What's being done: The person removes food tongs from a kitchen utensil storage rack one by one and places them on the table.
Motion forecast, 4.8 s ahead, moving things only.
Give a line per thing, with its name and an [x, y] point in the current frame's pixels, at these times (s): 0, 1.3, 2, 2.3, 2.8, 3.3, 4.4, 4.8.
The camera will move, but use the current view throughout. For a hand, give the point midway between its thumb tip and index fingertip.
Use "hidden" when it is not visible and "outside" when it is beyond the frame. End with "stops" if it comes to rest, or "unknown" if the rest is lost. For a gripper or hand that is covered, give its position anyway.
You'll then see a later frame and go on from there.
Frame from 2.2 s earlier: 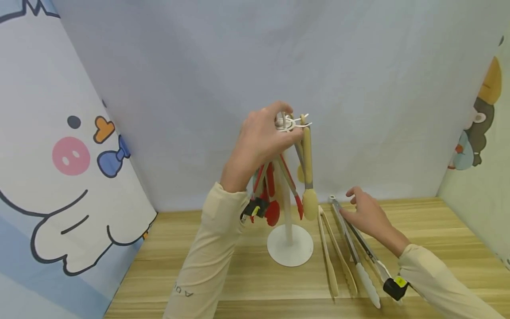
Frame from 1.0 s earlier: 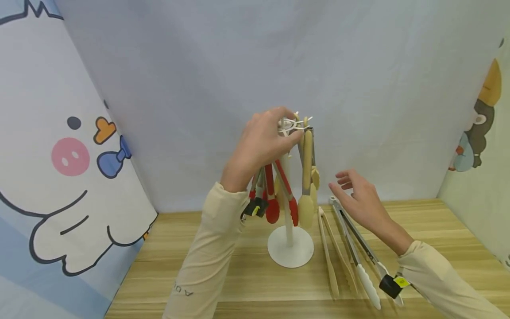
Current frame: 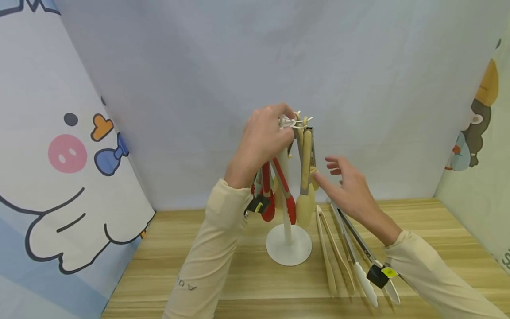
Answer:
yellow tongs with scalloped tips: [308, 171] [311, 172] [316, 171] [319, 169] [325, 172] [331, 171] [342, 174] [348, 176]
right hand: [311, 166] [302, 176] [307, 175] [310, 173] [316, 175] [321, 175] [332, 176] [337, 179]

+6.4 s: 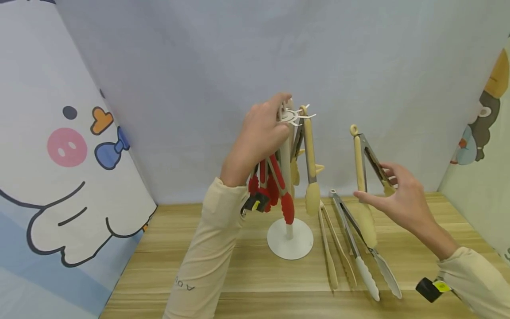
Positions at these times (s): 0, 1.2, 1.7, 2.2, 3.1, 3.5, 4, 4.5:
yellow tongs with scalloped tips: [371, 177] [384, 184] [389, 189] [392, 197] [393, 208] [392, 214] [391, 225] [389, 234]
right hand: [358, 177] [371, 184] [376, 189] [378, 196] [378, 205] [378, 211] [377, 221] [372, 225]

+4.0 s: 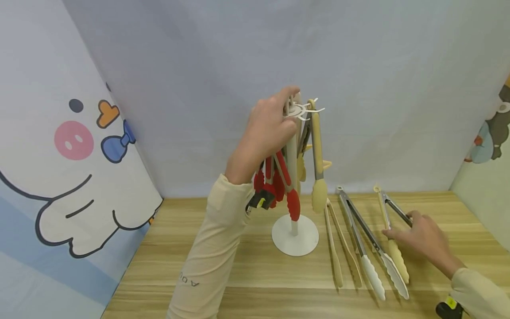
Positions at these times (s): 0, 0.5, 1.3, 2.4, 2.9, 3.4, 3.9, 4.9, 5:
yellow tongs with scalloped tips: [400, 225] [397, 234] [394, 239] [396, 247] stops
left hand: [287, 110] [287, 109] [288, 109] [298, 124] [303, 120] [301, 120] [298, 120] stops
right hand: [385, 220] [379, 224] [377, 228] [378, 209] [373, 198] [363, 191] [353, 186] [326, 174] [322, 173]

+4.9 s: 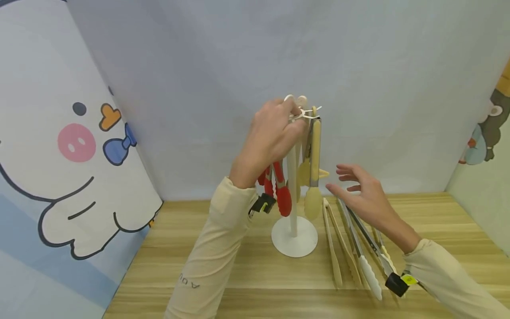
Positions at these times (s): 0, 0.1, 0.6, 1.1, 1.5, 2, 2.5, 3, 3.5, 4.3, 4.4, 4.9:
yellow tongs with spatula tips: [313, 165] [313, 165] [313, 165] [309, 167] [312, 167] [306, 166] [306, 167] [311, 168] [315, 168] [320, 169] stops
right hand: [324, 175] [320, 174] [306, 170] [299, 173] [301, 173] [301, 174] [300, 175] [307, 176] [310, 177] [316, 176] stops

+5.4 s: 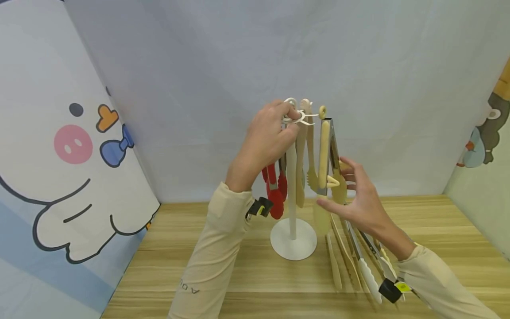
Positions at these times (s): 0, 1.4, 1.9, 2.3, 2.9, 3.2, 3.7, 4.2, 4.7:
yellow tongs with spatula tips: [328, 169] [345, 174] [351, 176] [357, 178] [369, 180] [378, 182] [384, 183] [390, 186] [394, 188]
right hand: [322, 177] [338, 182] [343, 184] [349, 185] [359, 188] [367, 188] [373, 188] [379, 191] [383, 193]

